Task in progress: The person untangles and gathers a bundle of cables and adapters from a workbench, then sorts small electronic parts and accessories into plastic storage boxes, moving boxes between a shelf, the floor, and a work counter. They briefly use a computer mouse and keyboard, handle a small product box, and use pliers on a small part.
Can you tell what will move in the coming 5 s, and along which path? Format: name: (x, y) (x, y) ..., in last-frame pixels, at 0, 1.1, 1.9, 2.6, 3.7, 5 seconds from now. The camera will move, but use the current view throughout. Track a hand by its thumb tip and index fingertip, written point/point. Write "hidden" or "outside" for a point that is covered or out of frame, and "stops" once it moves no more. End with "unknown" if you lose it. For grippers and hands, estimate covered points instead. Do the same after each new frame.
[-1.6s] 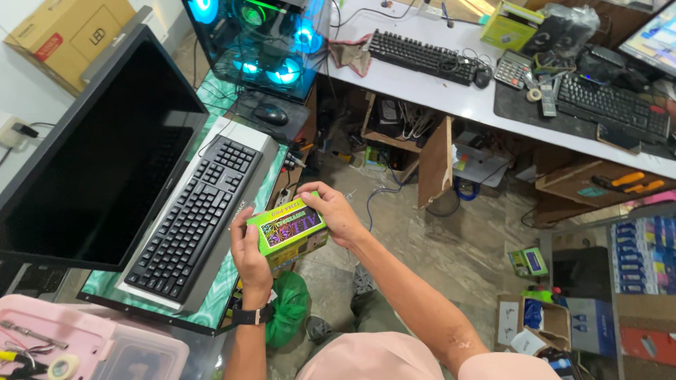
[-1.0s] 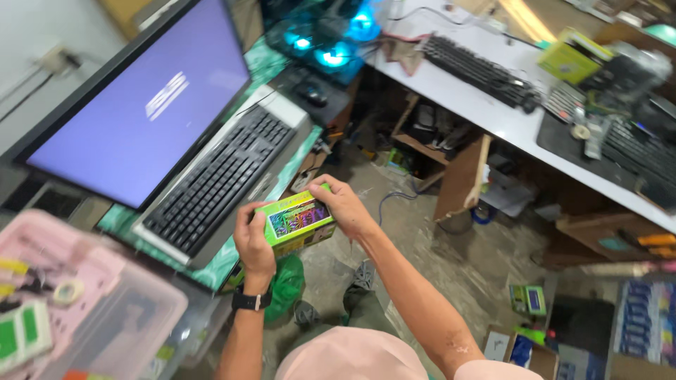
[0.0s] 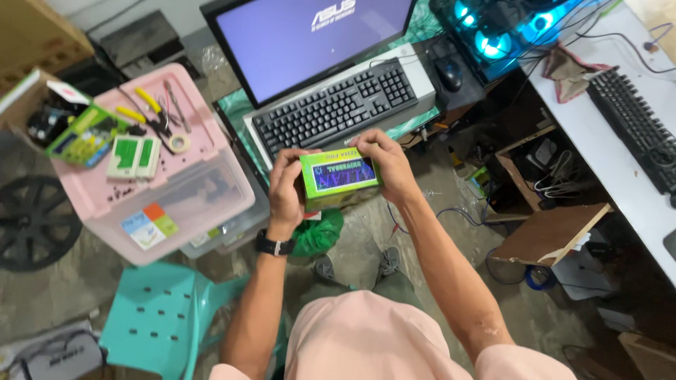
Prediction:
closed green Allan product box: (339, 177) (357, 210) (79, 252) outside (40, 100) hidden
white and green cable tester: (134, 157) (134, 157) (134, 157) (134, 157) (166, 156) (280, 151)
left hand: (298, 165)/(303, 154) (310, 215)/(304, 213) (120, 261)/(60, 279) outside (47, 131)/(29, 103) (281, 170)/(262, 128)
right hand: (363, 146)/(361, 146) (383, 192)/(363, 161) (178, 193)/(171, 181) (94, 133)/(99, 106) (184, 172)/(158, 138) (289, 179)/(279, 132)

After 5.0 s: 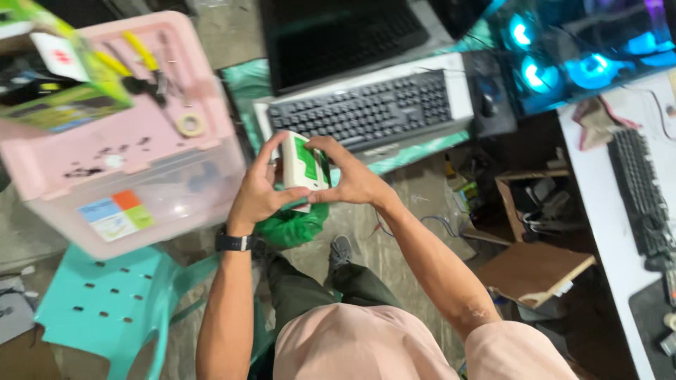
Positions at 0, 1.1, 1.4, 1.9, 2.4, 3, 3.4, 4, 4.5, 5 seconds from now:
white and green cable tester: (304, 166) (384, 189) (372, 176) hidden hidden hidden hidden hidden hidden hidden
small black parts with a white round piece: (108, 161) (108, 161) (108, 161) (108, 161) (108, 161) (108, 161) (108, 161) (103, 160) (98, 167) (89, 167)
left hand: (305, 193)/(286, 134) (380, 192)/(367, 176) (376, 192)/(372, 179) (350, 212)/(352, 199) (219, 197)/(223, 188) (59, 180)/(52, 164) (87, 169)/(86, 162) (57, 180)/(48, 153) (81, 186)/(61, 156) (77, 178)/(76, 154)
right hand: (310, 203)/(307, 143) (386, 190)/(392, 184) (373, 175)/(379, 160) (342, 212)/(336, 207) (252, 194)/(250, 187) (168, 143)/(155, 136) (137, 156)/(118, 142) (118, 146)/(86, 122) (92, 185)/(84, 141) (88, 185)/(57, 162)

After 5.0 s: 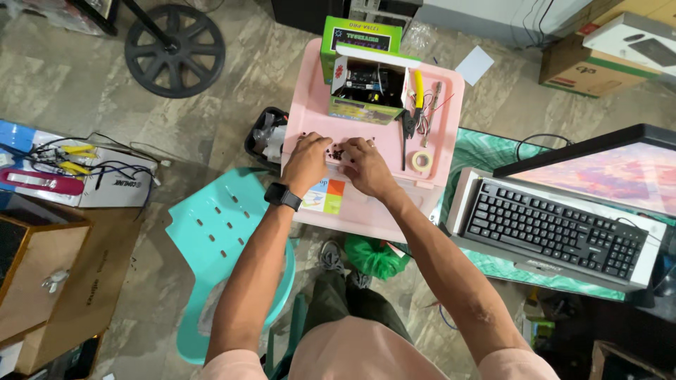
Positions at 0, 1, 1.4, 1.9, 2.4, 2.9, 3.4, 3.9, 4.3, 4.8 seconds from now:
small black parts with a white round piece: (336, 152) (312, 139) (318, 139) (334, 143) (309, 142) (285, 140) (288, 142) (293, 143) (308, 141) (275, 134)
left hand: (321, 154)/(333, 137) (312, 134)/(319, 126) (316, 136)/(324, 126) (323, 124)/(330, 121) (307, 111)/(318, 116) (283, 112)/(286, 124) (284, 116)/(293, 124) (291, 117)/(308, 120) (304, 108)/(313, 113) (270, 109)/(279, 113)
right hand: (336, 168)/(332, 142) (326, 145)/(343, 134) (339, 145)/(338, 144) (352, 134)/(350, 132) (307, 130)/(301, 117) (349, 138)/(346, 115) (318, 138)/(312, 137) (324, 134)/(327, 128) (298, 127)/(299, 120) (301, 123)/(300, 110)

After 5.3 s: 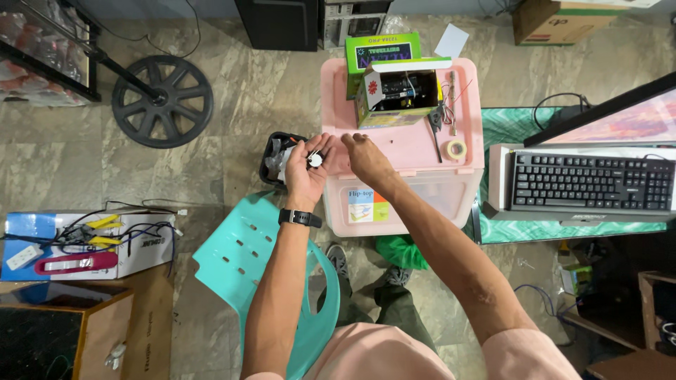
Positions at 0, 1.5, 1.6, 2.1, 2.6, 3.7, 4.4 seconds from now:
small black parts with a white round piece: (315, 159) (336, 159) (337, 159) (364, 157) (384, 159) hidden hidden
left hand: (300, 137)/(319, 133) (328, 135)/(342, 136) (330, 136)/(344, 137) (360, 133)/(371, 135) (381, 132)/(386, 144) (658, 258)/(668, 259) outside
right hand: (346, 153)/(340, 137) (376, 150)/(373, 153) (378, 152)/(373, 155) (382, 150)/(381, 141) (453, 134)/(453, 128) (648, 237)/(633, 218) outside

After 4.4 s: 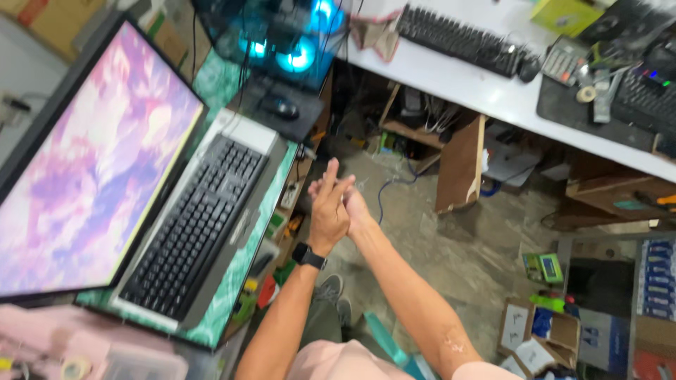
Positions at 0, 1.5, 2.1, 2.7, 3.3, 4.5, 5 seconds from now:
small black parts with a white round piece: hidden (467, 123) (443, 132) (365, 181) (339, 194) (332, 205) hidden
left hand: (336, 197)/(351, 178) (478, 122)/(476, 115) (439, 121)/(432, 126) (346, 199)/(347, 202) (320, 209)/(320, 205) (313, 186)/(311, 182) (312, 199)/(309, 202)
right hand: (335, 172)/(320, 173) (465, 106)/(458, 107) (439, 114)/(432, 117) (355, 170)/(353, 173) (327, 186)/(325, 186) (324, 199)/(322, 200) (331, 190)/(329, 189)

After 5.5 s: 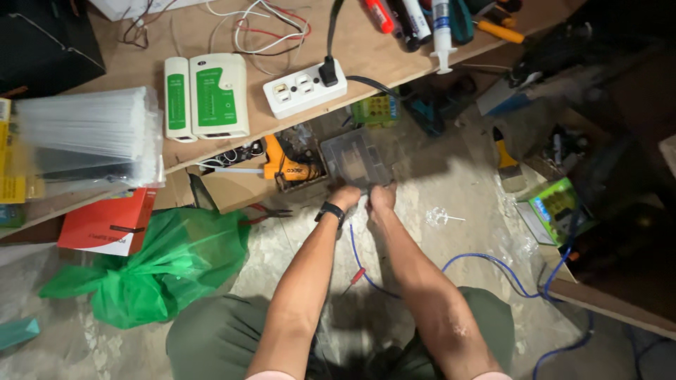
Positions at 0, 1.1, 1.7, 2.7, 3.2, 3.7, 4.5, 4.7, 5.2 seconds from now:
clear plastic organizer box: (356, 160) (347, 159) (376, 175) (555, 134) outside outside outside outside outside
bundle of white and red wires: (266, 28) (266, 28) (266, 28) (266, 28) (274, 21) outside outside outside (284, 73)
left hand: (359, 184)/(355, 175) (339, 170)/(330, 164) (364, 163)/(364, 170) (476, 162)/(464, 157) (246, 40)/outside outside outside outside (241, 42)/(253, 7)
right hand: (372, 177)/(382, 165) (350, 159)/(363, 166) (398, 169)/(401, 158) (570, 166)/(559, 133) (514, 49)/outside outside outside outside (275, 57)/(291, 13)

